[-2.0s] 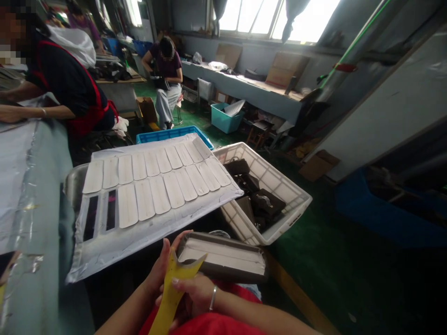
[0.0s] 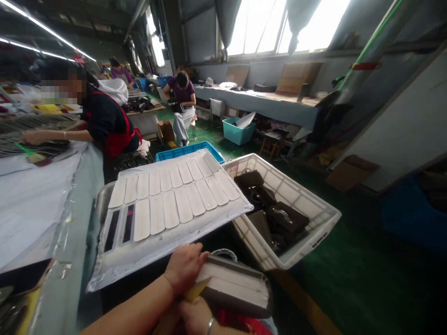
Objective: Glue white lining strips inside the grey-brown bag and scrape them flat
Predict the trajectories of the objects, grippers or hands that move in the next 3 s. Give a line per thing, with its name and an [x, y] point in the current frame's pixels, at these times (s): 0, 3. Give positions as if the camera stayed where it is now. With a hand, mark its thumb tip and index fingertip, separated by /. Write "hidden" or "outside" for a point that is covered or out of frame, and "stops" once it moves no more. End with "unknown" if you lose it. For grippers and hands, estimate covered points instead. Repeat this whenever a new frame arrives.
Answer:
grey-brown bag: [230, 285] [219, 289]
left hand: [208, 252]/[202, 257] [189, 260]/[190, 250]

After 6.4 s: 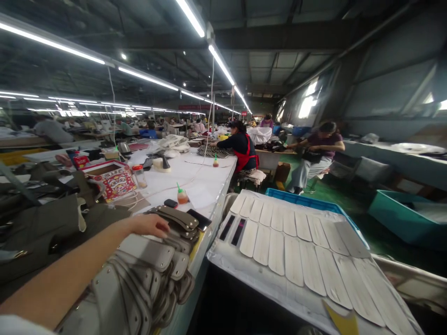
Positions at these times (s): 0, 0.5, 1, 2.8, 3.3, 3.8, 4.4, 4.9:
grey-brown bag: [311, 331] outside outside outside outside outside outside outside
grey-brown oval base panel: [155, 223] [212, 296] outside outside outside outside outside outside

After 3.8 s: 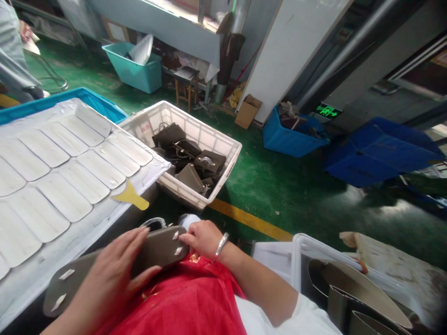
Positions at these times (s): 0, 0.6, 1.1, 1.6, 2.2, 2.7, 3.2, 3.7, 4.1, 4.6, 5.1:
grey-brown bag: [147, 231] [132, 238] [133, 239] [128, 239] [109, 254] [105, 255] [102, 259] [109, 274] [117, 269] [113, 272] [131, 270]
grey-brown oval base panel: [117, 267] [115, 267] [115, 269] [116, 267] [115, 267] [108, 266] [106, 264] [110, 268] [118, 264] [114, 268] [130, 288]
right hand: [181, 238]/[189, 247] [181, 236]/[189, 246] [180, 237]/[190, 248] [182, 238]/[191, 239] [157, 242]/[160, 217] [81, 312]/[80, 255] [77, 315]/[66, 265] [138, 290]/[136, 237] [123, 290]/[128, 238] [115, 292]/[122, 238] [137, 238]/[148, 218]

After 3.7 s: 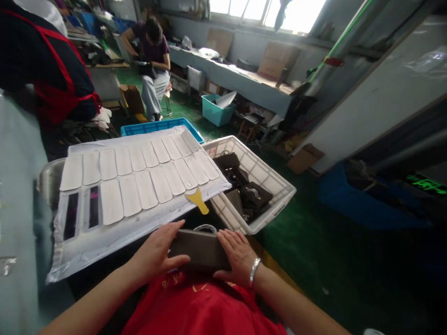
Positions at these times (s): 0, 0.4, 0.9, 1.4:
grey-brown oval base panel: [199, 249] [199, 250] [199, 251] [200, 275]
left hand: [182, 254]/[182, 224] [187, 265]/[194, 235] [190, 270]/[196, 232] [205, 237]/[203, 228]
right hand: [212, 279]/[215, 235] [200, 273]/[208, 234] [203, 269]/[207, 231] [217, 236]/[221, 224]

